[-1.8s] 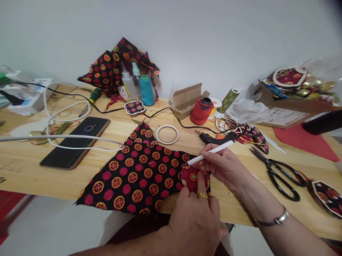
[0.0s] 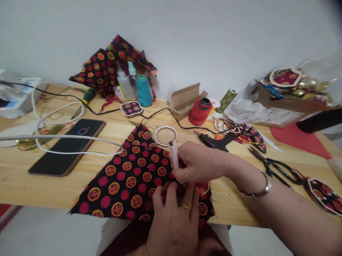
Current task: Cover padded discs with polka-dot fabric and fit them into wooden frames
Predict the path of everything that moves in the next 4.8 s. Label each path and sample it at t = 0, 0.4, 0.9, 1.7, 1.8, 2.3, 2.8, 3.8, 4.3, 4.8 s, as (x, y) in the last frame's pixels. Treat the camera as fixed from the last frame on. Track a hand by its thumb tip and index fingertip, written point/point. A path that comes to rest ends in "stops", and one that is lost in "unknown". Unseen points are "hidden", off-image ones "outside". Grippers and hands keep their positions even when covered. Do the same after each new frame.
white marking pen: (175, 159) (174, 147) (166, 158) (166, 149) (169, 145) (176, 150) (170, 157) (188, 144) stops
left hand: (210, 237)/(197, 188) (212, 237)/(197, 188) (212, 236)/(197, 189) (220, 229)/(197, 189) (218, 226)/(198, 189) (220, 228)/(198, 188) (219, 229)/(198, 188) (216, 225)/(198, 189) stops
right hand: (180, 174)/(193, 172) (178, 161)/(187, 161) (173, 170)/(182, 167) (172, 164)/(182, 162) (176, 158)/(184, 157) (178, 161)/(183, 161) (174, 168)/(184, 166) (186, 152)/(188, 153) stops

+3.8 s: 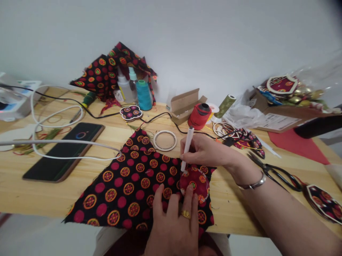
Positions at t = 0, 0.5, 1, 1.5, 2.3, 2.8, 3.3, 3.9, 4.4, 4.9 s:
white marking pen: (187, 149) (186, 149) (187, 149) (190, 146) (189, 150) (184, 164) (185, 149) (194, 151) (201, 146) (200, 146)
left hand: (216, 234)/(197, 196) (216, 235)/(198, 196) (216, 235)/(198, 196) (197, 215)/(196, 196) (194, 208)/(197, 196) (196, 210)/(198, 196) (192, 209)/(197, 197) (196, 212)/(197, 198) (197, 213)/(197, 199) (218, 227)/(198, 190)
right hand: (185, 158)/(188, 159) (184, 159)/(186, 160) (184, 158)/(187, 159) (186, 157)/(189, 157) (184, 160)/(187, 161) (182, 176)/(184, 177) (182, 159)/(186, 161) (187, 160)/(191, 160) (194, 153)/(197, 155) (193, 154)/(196, 155)

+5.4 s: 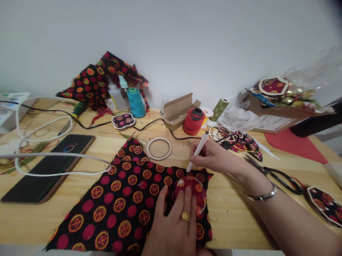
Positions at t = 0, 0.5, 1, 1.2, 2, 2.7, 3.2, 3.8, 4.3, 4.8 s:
white marking pen: (198, 151) (196, 152) (196, 152) (194, 155) (213, 159) (222, 164) (229, 168) (233, 173) (239, 177) (242, 181)
left hand: (211, 240)/(196, 201) (211, 242)/(196, 200) (213, 243)/(195, 199) (212, 243)/(195, 200) (212, 241)/(195, 201) (211, 243)/(194, 200) (211, 248)/(194, 199) (211, 245)/(194, 200) (212, 247)/(194, 200) (207, 243)/(194, 198)
right hand: (190, 161)/(195, 163) (188, 161)/(193, 163) (189, 161)/(193, 163) (187, 164)/(192, 165) (203, 167)/(206, 169) (209, 171)/(209, 170) (215, 174)/(216, 175) (217, 177)/(218, 181) (221, 181)/(222, 184) (225, 185)/(225, 189)

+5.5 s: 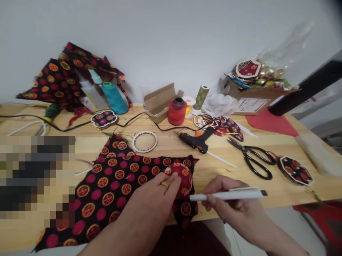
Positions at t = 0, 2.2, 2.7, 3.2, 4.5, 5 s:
white marking pen: (229, 195) (200, 233) (208, 235) (224, 231) (228, 187) (261, 150)
left hand: (158, 198)/(179, 178) (164, 203)/(178, 173) (170, 207)/(177, 173) (171, 205)/(178, 172) (172, 204)/(178, 172) (175, 199)/(178, 170)
right hand: (207, 194)/(207, 203) (187, 221)/(181, 223) (193, 222)/(186, 222) (204, 218)/(196, 219) (210, 186)/(210, 194) (256, 149)/(249, 140)

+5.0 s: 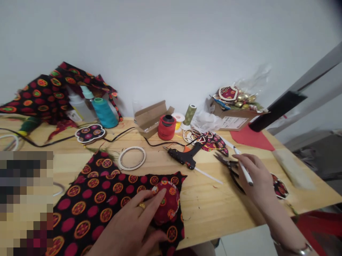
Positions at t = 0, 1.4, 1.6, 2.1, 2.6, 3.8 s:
white marking pen: (243, 166) (230, 157) stops
red fabric-covered padded disc: (166, 201) (164, 203) (164, 204) (191, 196) (197, 203) (192, 199)
left hand: (161, 223)/(165, 190) (136, 210)/(140, 186) (137, 209)/(140, 185) (136, 209)/(139, 186) (130, 205)/(133, 183) (117, 247)/(136, 240)
right hand: (239, 166)/(232, 156) (164, 222)/(161, 182) (165, 219)/(161, 181) (189, 206)/(188, 173) (197, 211)/(193, 182) (165, 234)/(156, 237)

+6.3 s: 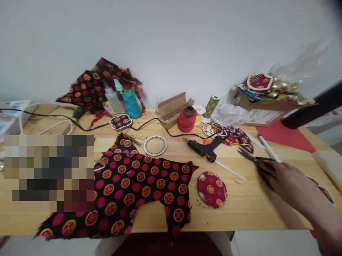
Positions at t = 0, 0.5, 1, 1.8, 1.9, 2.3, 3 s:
black scissors: (259, 163) (267, 162) (243, 203) (228, 209) (225, 217) (220, 216) (210, 215)
right hand: (270, 171)/(264, 166) (271, 169)/(272, 161) (228, 208)/(215, 204) (222, 228)/(214, 224) (220, 234)/(215, 240) unknown

